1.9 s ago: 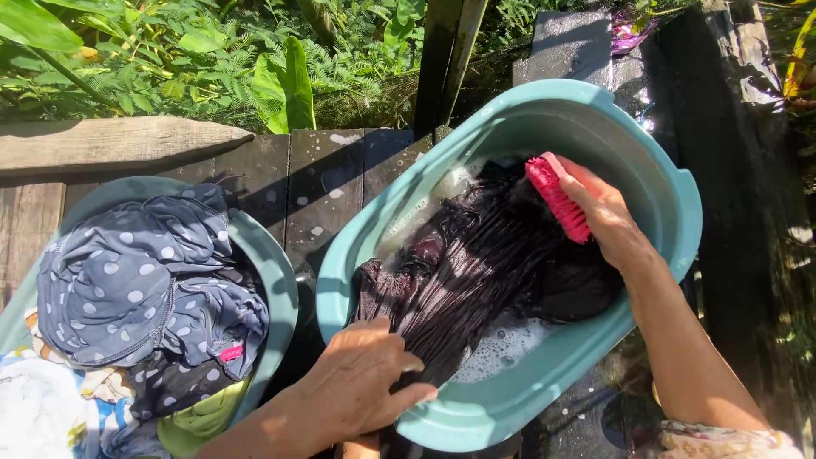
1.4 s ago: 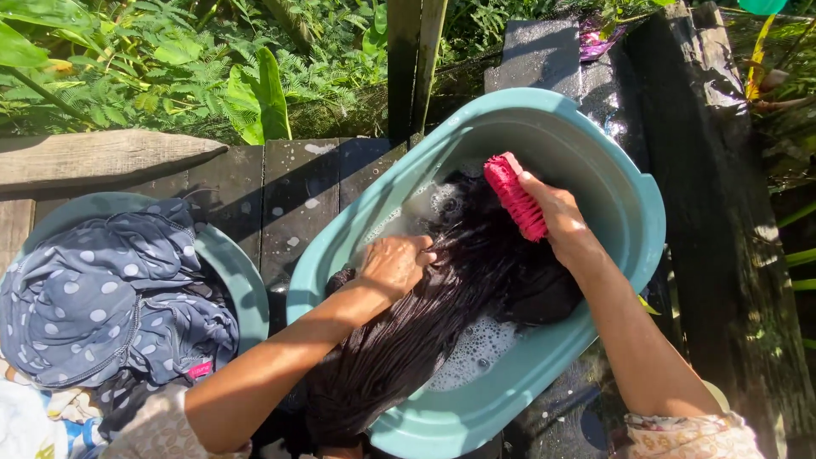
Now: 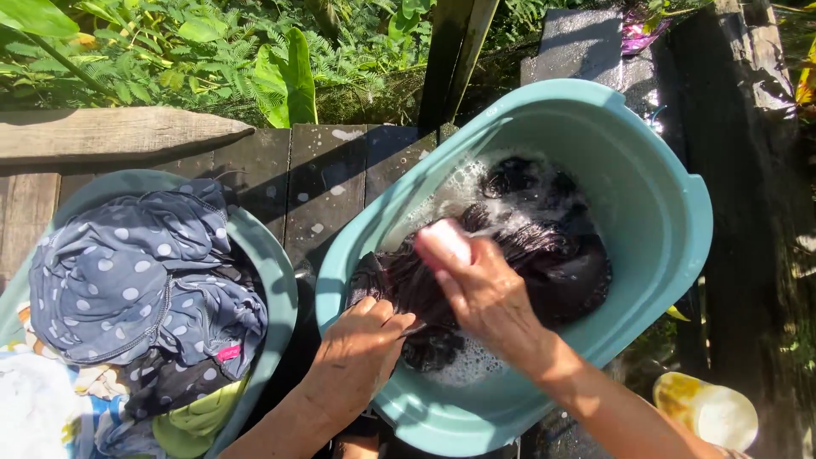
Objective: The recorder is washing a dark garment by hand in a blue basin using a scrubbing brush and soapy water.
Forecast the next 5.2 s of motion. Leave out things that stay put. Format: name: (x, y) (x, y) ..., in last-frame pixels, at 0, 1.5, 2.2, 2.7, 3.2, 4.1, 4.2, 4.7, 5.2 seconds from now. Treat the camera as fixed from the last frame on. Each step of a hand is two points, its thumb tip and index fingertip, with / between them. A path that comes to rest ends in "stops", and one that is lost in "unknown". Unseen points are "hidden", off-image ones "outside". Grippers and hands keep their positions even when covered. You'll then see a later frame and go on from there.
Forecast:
pink scrubbing brush: (446, 246) (548, 205) (597, 191) (576, 218) (549, 213) (581, 223) (581, 222) (560, 167) (513, 189)
dark maroon garment: (500, 261) (478, 275) (484, 271) (441, 282) (441, 282) (441, 282) (441, 282) (485, 276) (469, 277)
left hand: (393, 346)/(407, 321) (406, 330)/(402, 312) (471, 249)/(470, 224) (543, 249)/(543, 237) (527, 237)/(515, 232) (551, 262)/(533, 243) (521, 245)/(502, 237) (455, 288)/(445, 271) (458, 310)/(438, 300)
right hand: (459, 264)/(443, 231) (545, 196)/(563, 188) (608, 177)/(553, 175) (554, 215)/(539, 208) (537, 217)/(505, 196) (556, 216)/(559, 208) (562, 211)/(558, 202) (568, 159)/(553, 157) (525, 171)/(510, 161)

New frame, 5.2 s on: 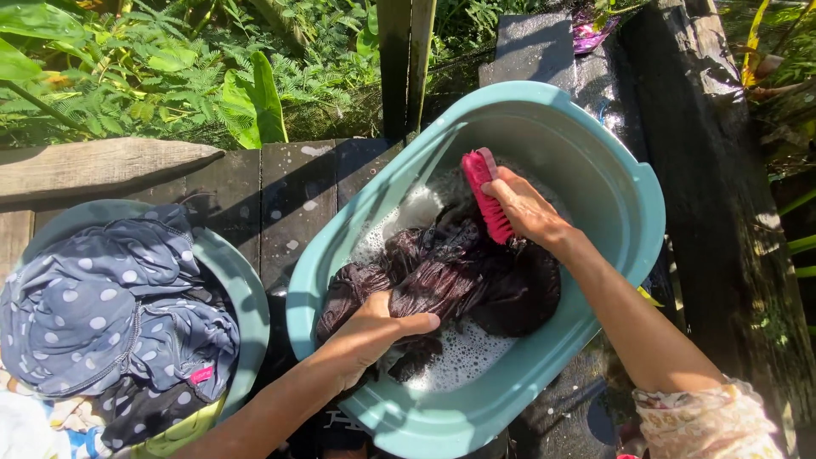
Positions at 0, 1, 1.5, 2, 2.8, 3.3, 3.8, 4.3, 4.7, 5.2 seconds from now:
pink scrubbing brush: (488, 194) (466, 204) (620, 147) (405, 251) (513, 202) (535, 196) (470, 213) (478, 198) (491, 200) (492, 207)
dark maroon garment: (440, 283) (411, 288) (395, 273) (385, 306) (423, 287) (444, 284) (408, 293) (379, 298) (385, 292) (392, 293)
left hand: (434, 316)/(417, 307) (329, 280)/(336, 266) (283, 288)/(303, 268) (341, 330)/(324, 318) (377, 315)/(366, 295) (412, 290)/(421, 260) (350, 328)/(343, 309) (324, 337)/(329, 314) (326, 332)/(318, 321) (330, 329)/(321, 319)
right hand: (499, 176)/(483, 167) (467, 197)/(473, 195) (608, 150)/(602, 133) (413, 273)/(396, 247) (509, 212)/(512, 186) (546, 181)/(531, 194) (479, 218)/(487, 172) (463, 230)/(450, 202) (483, 226)/(455, 197) (484, 232)/(465, 201)

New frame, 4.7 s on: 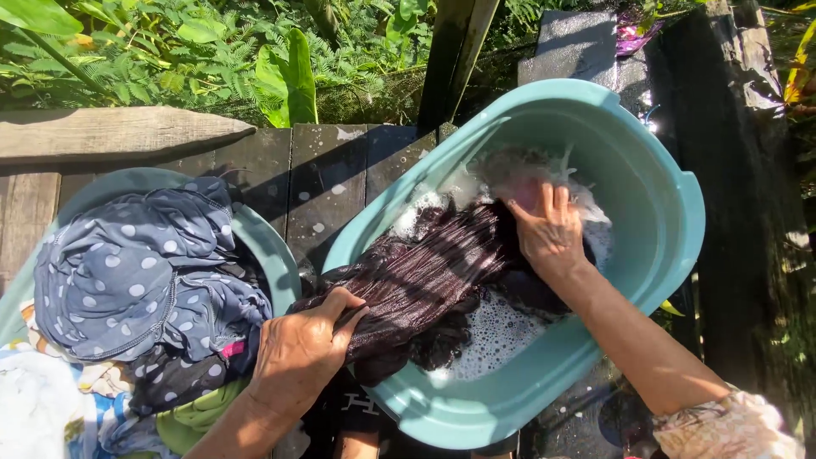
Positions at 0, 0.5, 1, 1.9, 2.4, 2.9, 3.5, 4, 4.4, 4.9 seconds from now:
pink scrubbing brush: (525, 196) (526, 203) (531, 192) (518, 200) (513, 224) (541, 224) (620, 200) (555, 185) (515, 184) (524, 180)
dark maroon garment: (427, 280) (434, 281) (430, 277) (436, 282) (417, 285) (430, 280) (452, 270) (448, 281) (430, 275) (432, 272)
left hand: (362, 316)/(354, 305) (367, 314)/(358, 303) (365, 316)/(364, 302) (362, 314)/(359, 305) (339, 248)/(351, 236) (351, 264)/(350, 219) (412, 290)/(406, 270) (389, 299)/(371, 262) (347, 292)/(356, 281) (360, 289)/(354, 278)
right hand: (514, 221)/(490, 191) (515, 227)/(499, 196) (509, 217)/(497, 194) (513, 221)/(494, 196) (531, 203)/(502, 207) (560, 207)/(536, 204) (651, 189)/(624, 177) (567, 187)/(585, 155) (507, 211)/(487, 185) (517, 206)/(496, 180)

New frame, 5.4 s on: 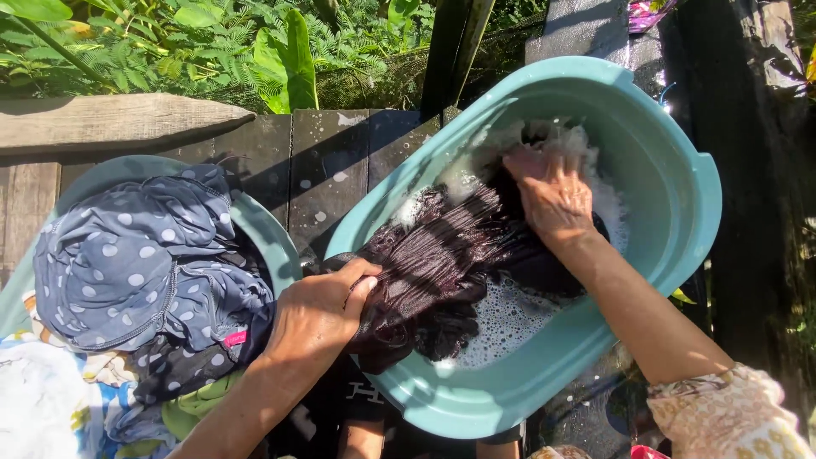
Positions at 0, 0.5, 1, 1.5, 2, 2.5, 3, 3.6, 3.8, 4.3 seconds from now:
pink scrubbing brush: (529, 166) (547, 174) (540, 173) (536, 196) (594, 198) (506, 220) (584, 221) (457, 216) (538, 164) (550, 166)
left hand: (371, 282)/(374, 274) (380, 291)/(368, 271) (367, 279)/(361, 282) (381, 279)/(365, 244) (375, 267)/(366, 258) (392, 297)/(384, 258) (382, 302)/(383, 261) (357, 249)/(358, 254) (349, 234)/(362, 263) (366, 262)/(375, 275)
right hand: (514, 189)/(498, 165) (530, 198)/(528, 190) (529, 191)/(530, 178) (556, 181)/(535, 182) (616, 180)/(577, 174) (522, 201)/(495, 206) (606, 207)/(564, 199) (459, 239)/(437, 211) (517, 195)/(502, 169) (524, 192)/(510, 167)

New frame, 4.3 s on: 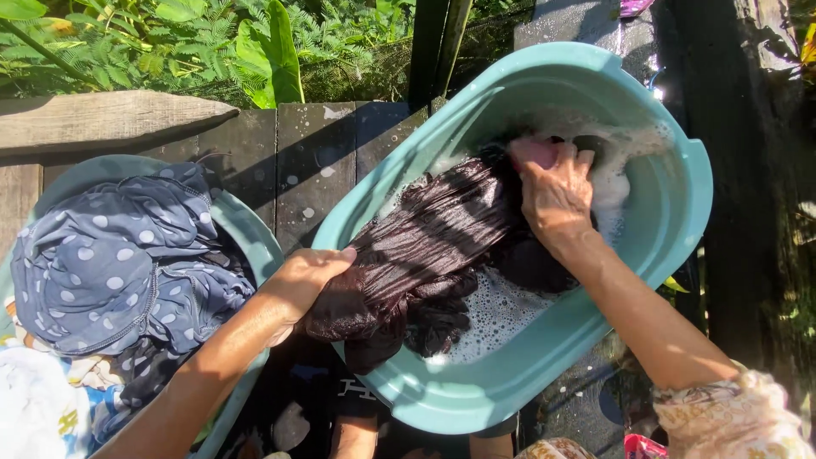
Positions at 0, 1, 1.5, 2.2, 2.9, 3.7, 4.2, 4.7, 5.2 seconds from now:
pink scrubbing brush: (537, 156) (535, 156) (535, 162) (399, 237) (543, 193) (562, 281) (548, 220) (529, 233) (523, 204)
dark maroon garment: (433, 252) (429, 252) (429, 250) (440, 250) (423, 264) (415, 314) (446, 285) (447, 307) (465, 292)
left hand: (351, 260)/(362, 273) (348, 262)/(356, 283) (348, 260)/(350, 291) (347, 261)/(351, 290) (348, 263)/(349, 278) (495, 251)/(503, 178) (460, 295)/(437, 241) (427, 240)/(421, 219) (455, 282)/(442, 250)
right hand: (512, 183)/(496, 158) (518, 186)/(496, 152) (515, 189)/(497, 156) (427, 242)/(399, 223) (525, 211)/(519, 195) (564, 281)/(599, 250) (532, 238)/(578, 197) (498, 224)/(520, 194) (510, 200)/(518, 206)

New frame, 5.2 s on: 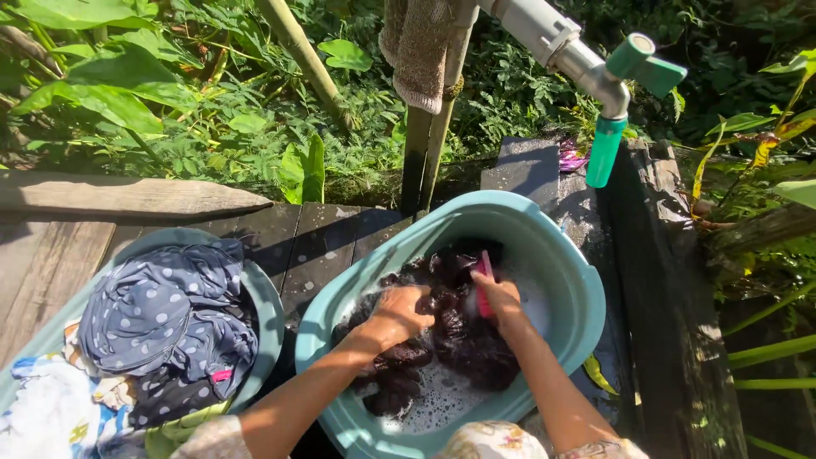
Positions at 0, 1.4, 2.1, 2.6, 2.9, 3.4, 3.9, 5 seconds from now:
pink scrubbing brush: (485, 283) (543, 235) (482, 283) (518, 272) (414, 307) (421, 313) (494, 288) (455, 279)
dark maroon garment: (436, 329) (403, 301) (390, 321) (402, 316) (393, 323) (392, 322) (417, 336) (398, 339)
left hand: (430, 319)/(423, 298) (340, 297)/(338, 272) (348, 292)/(336, 285) (347, 365)/(363, 345) (348, 380)/(349, 362) (351, 375)/(360, 360) (417, 304)/(418, 279) (360, 325)/(352, 317)
right hand: (475, 278)/(482, 285) (537, 230)/(566, 212) (484, 286)/(476, 272) (517, 261)/(517, 261) (418, 319)/(410, 293) (425, 331)/(408, 313) (490, 295)/(506, 271) (450, 296)/(440, 277)

